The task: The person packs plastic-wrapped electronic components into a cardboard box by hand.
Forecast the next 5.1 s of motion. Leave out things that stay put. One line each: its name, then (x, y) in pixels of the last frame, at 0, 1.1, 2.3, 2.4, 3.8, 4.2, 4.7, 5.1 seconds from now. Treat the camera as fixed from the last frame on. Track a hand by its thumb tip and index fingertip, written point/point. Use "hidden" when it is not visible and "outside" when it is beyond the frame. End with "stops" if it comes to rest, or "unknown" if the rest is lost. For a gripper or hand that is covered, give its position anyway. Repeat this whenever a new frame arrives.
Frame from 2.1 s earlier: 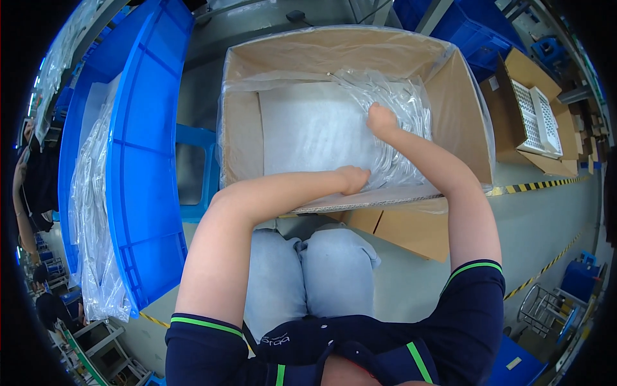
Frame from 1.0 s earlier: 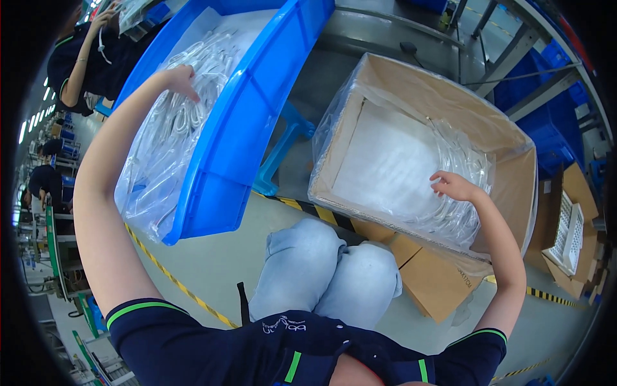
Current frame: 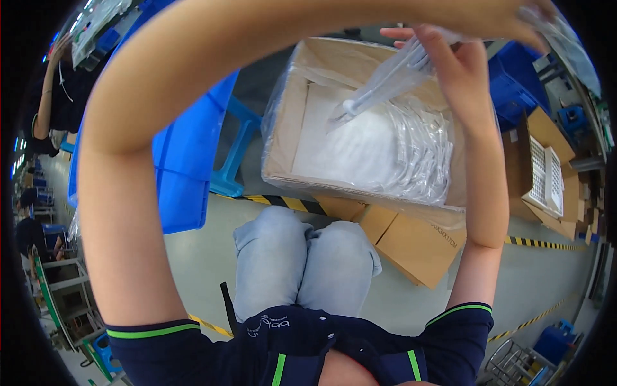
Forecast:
white cable assembly in clear plastic bag: (424, 50) (399, 161) (397, 148) (405, 154) (393, 144) hidden hidden hidden
white cable assembly in clear plastic bag: hidden hidden hidden hidden (361, 49) (428, 112) (392, 152) (394, 153)
right hand: (436, 26)/(428, 5) (387, 144)/(396, 134) (396, 138)/(399, 114) (398, 138)/(401, 114) (488, 26)/(450, 12) (437, 83)/(446, 75) (385, 140)/(392, 125) (386, 145)/(397, 136)

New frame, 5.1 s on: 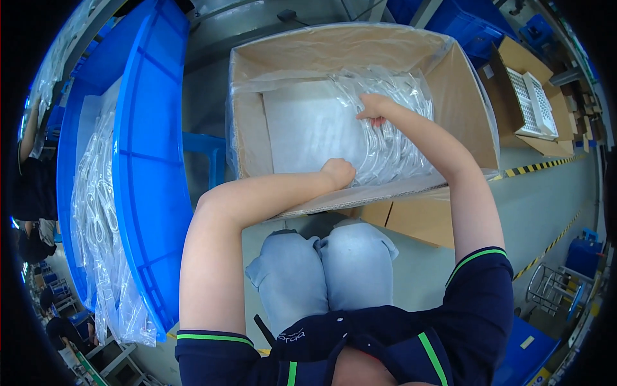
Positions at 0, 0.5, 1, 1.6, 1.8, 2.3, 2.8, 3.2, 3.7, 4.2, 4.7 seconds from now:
white cable assembly in clear plastic bag: hidden hidden hidden hidden hidden hidden (153, 91) (370, 99) (347, 119) (358, 129) (361, 136)
left hand: (345, 179)/(342, 179) (325, 203)/(321, 179) (364, 158)/(357, 147) (84, 187)/(80, 193) (105, 213)/(99, 215) (107, 209)/(105, 230) unknown
right hand: (358, 125)/(366, 111) (362, 155)/(365, 135) (415, 151)/(428, 150) (406, 150)/(427, 144) (404, 139)/(419, 135) (406, 148)/(415, 140) (393, 94)/(382, 62) (386, 70)/(380, 45) (336, 112)/(339, 72) (350, 125)/(345, 96) (340, 123)/(332, 100)

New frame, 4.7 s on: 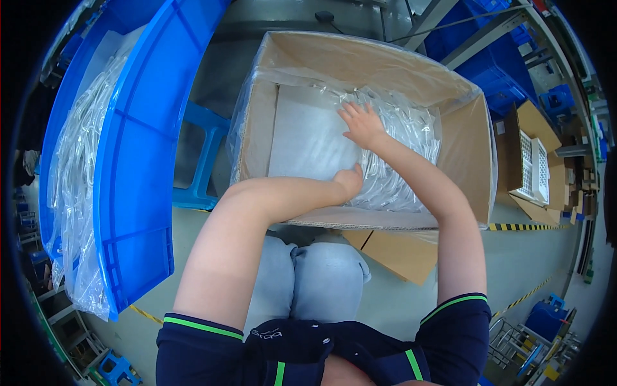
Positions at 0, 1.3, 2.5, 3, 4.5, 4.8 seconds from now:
white cable assembly in clear plastic bag: hidden hidden (364, 61) (380, 115) (355, 158) (358, 151)
left hand: (350, 183)/(355, 161) (94, 136)/(79, 153) (442, 48)/(420, 59) (369, 139)/(365, 138) (304, 197)/(316, 182) (298, 197)/(318, 189)
right hand: (348, 136)/(346, 112) (364, 155)/(373, 132) (435, 16)/(389, 16) (401, 93)/(399, 96) (355, 147)/(353, 119) (353, 175)/(344, 152)

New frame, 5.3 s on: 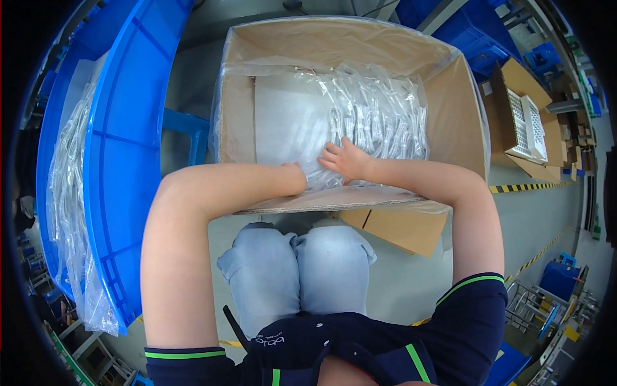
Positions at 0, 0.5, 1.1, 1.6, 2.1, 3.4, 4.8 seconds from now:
white cable assembly in clear plastic bag: hidden hidden (93, 190) (66, 166) hidden (322, 116) (329, 132)
left hand: (293, 181)/(294, 173) (286, 61)/(287, 44) (94, 169)/(88, 176) (59, 158)/(63, 164) unknown
right hand: (346, 183)/(321, 159) (354, 183)/(324, 157) (341, 132)/(356, 113) (332, 139)/(351, 115) (335, 61)/(339, 31) (315, 111)/(321, 96) (345, 126)/(348, 131)

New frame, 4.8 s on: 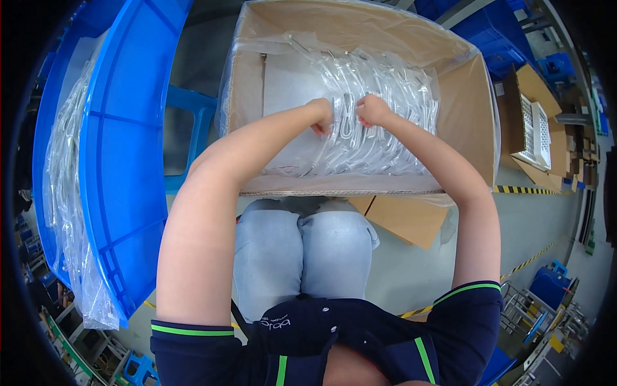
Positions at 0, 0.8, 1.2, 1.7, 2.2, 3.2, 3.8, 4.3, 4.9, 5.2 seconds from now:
white cable assembly in clear plastic bag: (342, 116) (350, 118) (347, 118) (356, 121) (348, 118) hidden (347, 109) (347, 109) (347, 109) hidden
white cable assembly in clear plastic bag: hidden hidden hidden hidden hidden hidden hidden (50, 144) (343, 8) (382, 72)
left hand: (328, 135)/(327, 128) (342, 149)/(335, 119) (339, 146)/(338, 114) (342, 148)/(341, 115) (312, 166)/(327, 126) (305, 132)/(317, 114) (97, 134)/(96, 149) (54, 131)/(48, 133) (336, 10)/(350, 14) (340, 95)/(344, 94)
right hand: (359, 112)/(362, 117) (355, 108)/(365, 109) (319, 88)/(312, 70) (338, 105)/(349, 75) (366, 75)/(366, 82) (389, 153)/(407, 154) (388, 151)/(406, 153) (378, 113)/(393, 120) (403, 56)/(386, 53) (388, 47)/(380, 43)

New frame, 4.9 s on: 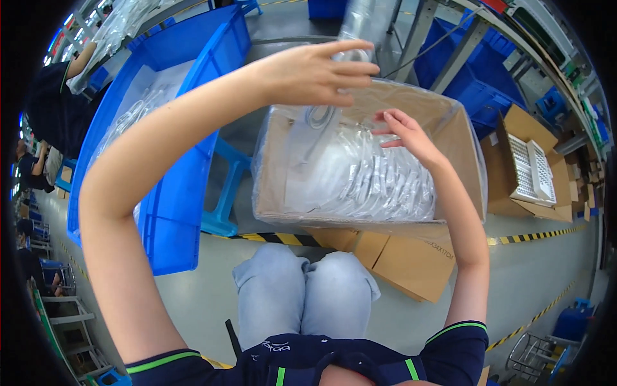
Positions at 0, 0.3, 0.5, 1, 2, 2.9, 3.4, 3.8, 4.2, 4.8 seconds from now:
white cable assembly in clear plastic bag: (335, 87) (372, 134) (378, 133) (363, 140) (342, 176) (348, 181) (337, 179) (338, 171) (338, 171) hidden
left hand: (332, 89)/(340, 90) (342, 154)/(346, 154) (356, 158)/(359, 162) (358, 165)/(355, 151) (338, 202)/(336, 185) (343, 196)/(344, 192) (290, 150)/(301, 141) (270, 223)/(259, 195) (278, 211)/(287, 195) (283, 209)/(290, 200)
right hand: (384, 119)/(375, 119) (377, 115)/(373, 113) (384, 120)/(385, 116) (394, 102)/(387, 101) (329, 175)/(344, 164) (356, 180)/(348, 166) (337, 215)/(328, 205) (328, 192)/(320, 177) (304, 52)/(297, 54) (184, 162)/(167, 163)

